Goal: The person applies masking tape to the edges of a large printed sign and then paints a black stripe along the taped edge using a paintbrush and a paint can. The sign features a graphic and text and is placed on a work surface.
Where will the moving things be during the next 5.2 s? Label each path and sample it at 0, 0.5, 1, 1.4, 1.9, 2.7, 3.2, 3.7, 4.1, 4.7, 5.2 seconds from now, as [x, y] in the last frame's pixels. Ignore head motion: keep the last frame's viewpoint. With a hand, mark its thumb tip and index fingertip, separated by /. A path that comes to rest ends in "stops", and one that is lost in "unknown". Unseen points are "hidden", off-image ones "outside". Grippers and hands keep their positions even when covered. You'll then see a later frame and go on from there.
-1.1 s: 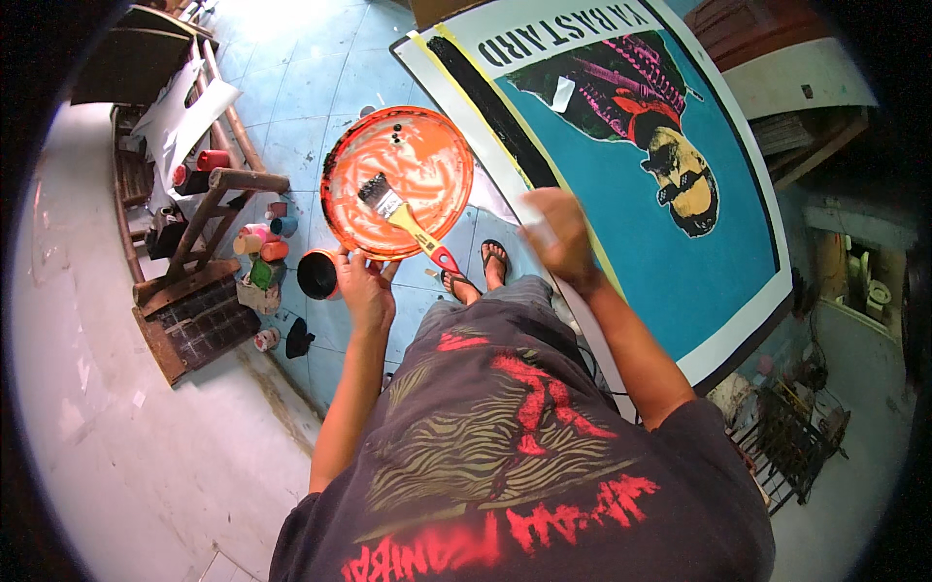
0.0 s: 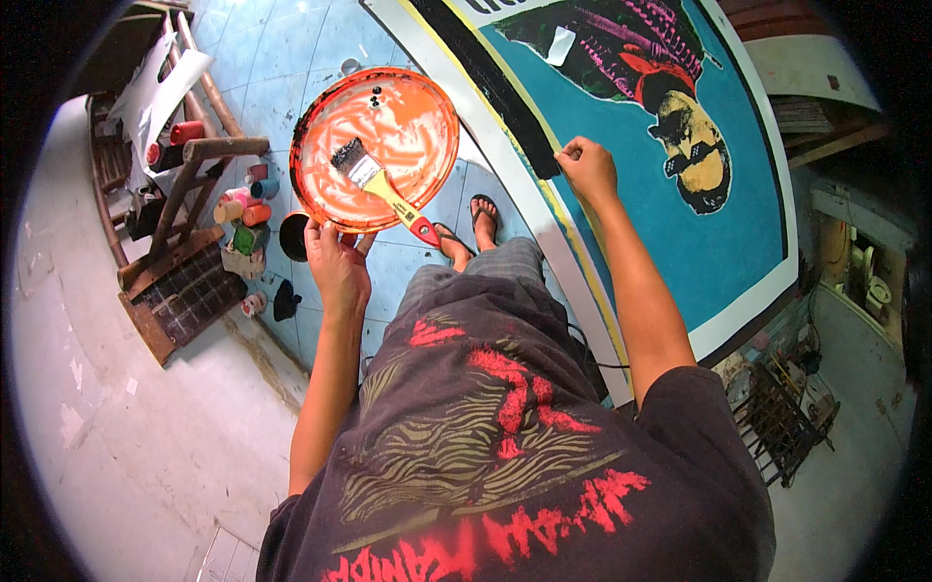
round orange paint lid: [374, 150] [376, 148] [373, 150] [371, 148] [376, 146] [380, 146] [387, 143] [399, 156] [389, 163] [385, 168] [380, 165]
paintbrush with yellow and red handle: [383, 189] [384, 187] [381, 189] [381, 186] [385, 186] [390, 185] [394, 191] [398, 173] outside outside outside
left hand: [330, 219]/[327, 203] [330, 218]/[326, 201] [329, 218]/[326, 204] [329, 217]/[325, 204] [329, 213]/[325, 200] [336, 214]/[328, 202] [342, 215]/[338, 199] [352, 218]/[347, 202] [351, 228]/[345, 214] [354, 234]/[349, 224] [347, 234]/[343, 222]
right hand: [558, 156]/[568, 156] [559, 151]/[568, 153] [552, 140]/[563, 141] [568, 154]/[577, 154] [573, 163]/[580, 163] [545, 211]/[554, 176] [447, 263]/[421, 220] [431, 203]/[430, 172] outside outside outside

